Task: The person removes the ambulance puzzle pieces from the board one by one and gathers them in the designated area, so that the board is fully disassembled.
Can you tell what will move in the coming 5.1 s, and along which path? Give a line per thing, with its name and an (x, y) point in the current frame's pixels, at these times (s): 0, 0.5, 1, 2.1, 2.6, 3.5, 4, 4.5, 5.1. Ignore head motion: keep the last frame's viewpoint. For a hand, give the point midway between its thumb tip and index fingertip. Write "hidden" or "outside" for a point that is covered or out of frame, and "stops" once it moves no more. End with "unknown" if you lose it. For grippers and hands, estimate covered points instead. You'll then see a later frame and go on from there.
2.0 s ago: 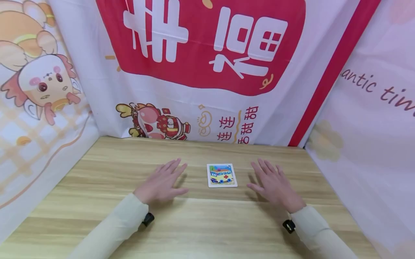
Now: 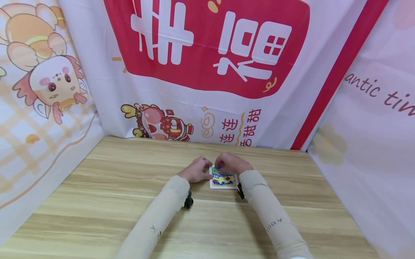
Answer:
green puzzle piece: (215, 170) (216, 171) (215, 170) (215, 169) (219, 168) (254, 172) (254, 174) hidden hidden
right hand: (214, 171) (214, 171) (214, 171) (214, 167) (219, 166) (252, 169) (251, 171) (235, 168) (219, 171)

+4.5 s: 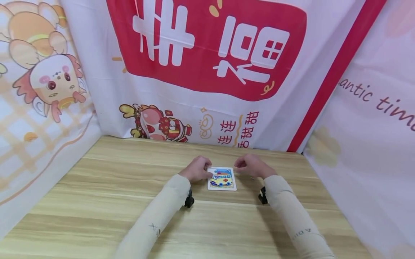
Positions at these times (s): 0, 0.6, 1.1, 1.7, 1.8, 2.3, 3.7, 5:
blue puzzle piece with red siren: (220, 171) (220, 171) (219, 171) (219, 171) (219, 171) (220, 171) (232, 168) (265, 176)
right hand: (233, 169) (217, 172) (218, 172) (219, 172) (219, 172) (220, 171) (231, 165) (264, 173)

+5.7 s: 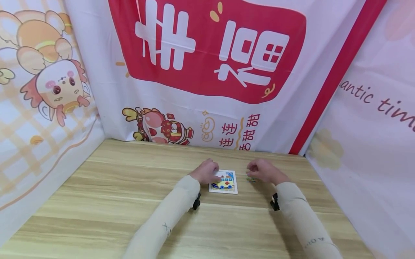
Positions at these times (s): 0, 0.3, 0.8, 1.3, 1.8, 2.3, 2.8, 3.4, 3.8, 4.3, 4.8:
blue sky corner puzzle piece: (230, 175) (230, 175) (231, 174) (230, 175) (230, 174) (231, 173) (240, 171) (277, 179) (283, 181) stops
right hand: (245, 172) (230, 175) (227, 177) (228, 176) (227, 175) (229, 171) (238, 167) (275, 175) (281, 177) (278, 177) (266, 170)

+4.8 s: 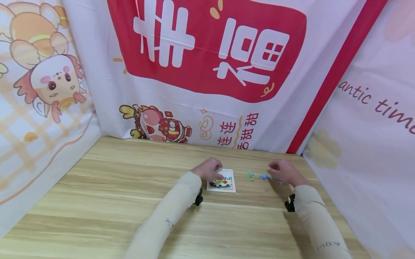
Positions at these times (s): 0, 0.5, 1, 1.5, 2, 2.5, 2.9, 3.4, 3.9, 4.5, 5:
ambulance windshield puzzle piece: hidden (213, 178) (213, 178) (213, 178) (213, 178) (214, 178) (221, 175) (253, 179) (256, 186) stops
left hand: (220, 172) (209, 175) (209, 178) (208, 178) (209, 178) (209, 178) (209, 177) (210, 177) (209, 177) (209, 178) (214, 176)
right hand: (264, 169) (232, 170) (212, 177) (211, 179) (212, 178) (212, 175) (220, 172) (251, 175) (253, 182) (251, 183) (234, 177)

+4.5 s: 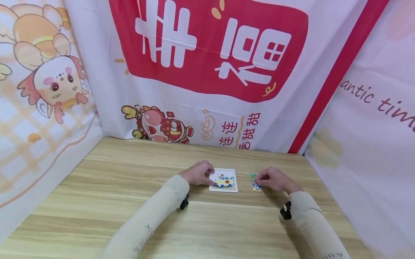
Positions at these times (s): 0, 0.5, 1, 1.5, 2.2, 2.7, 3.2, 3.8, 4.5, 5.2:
yellow and blue ambulance body puzzle piece: (222, 180) (222, 180) (222, 180) (222, 179) (223, 178) (223, 179) (231, 174) (267, 179) (272, 188) (271, 189)
right hand: (253, 183) (236, 177) (223, 175) (221, 177) (222, 176) (220, 173) (230, 169) (265, 173) (269, 183) (266, 182)

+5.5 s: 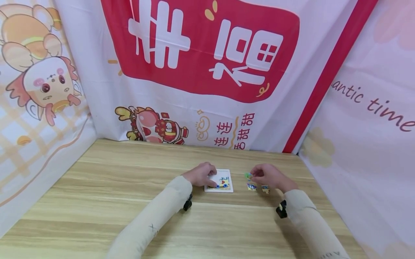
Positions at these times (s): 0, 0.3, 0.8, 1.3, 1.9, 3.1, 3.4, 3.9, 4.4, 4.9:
ambulance rear window puzzle piece: (225, 180) (225, 180) (225, 180) (225, 180) (225, 179) (241, 177) (258, 179) (279, 185) stops
right hand: (248, 177) (234, 176) (223, 180) (223, 181) (224, 180) (242, 175) (258, 177) (279, 182) (278, 185) (274, 183)

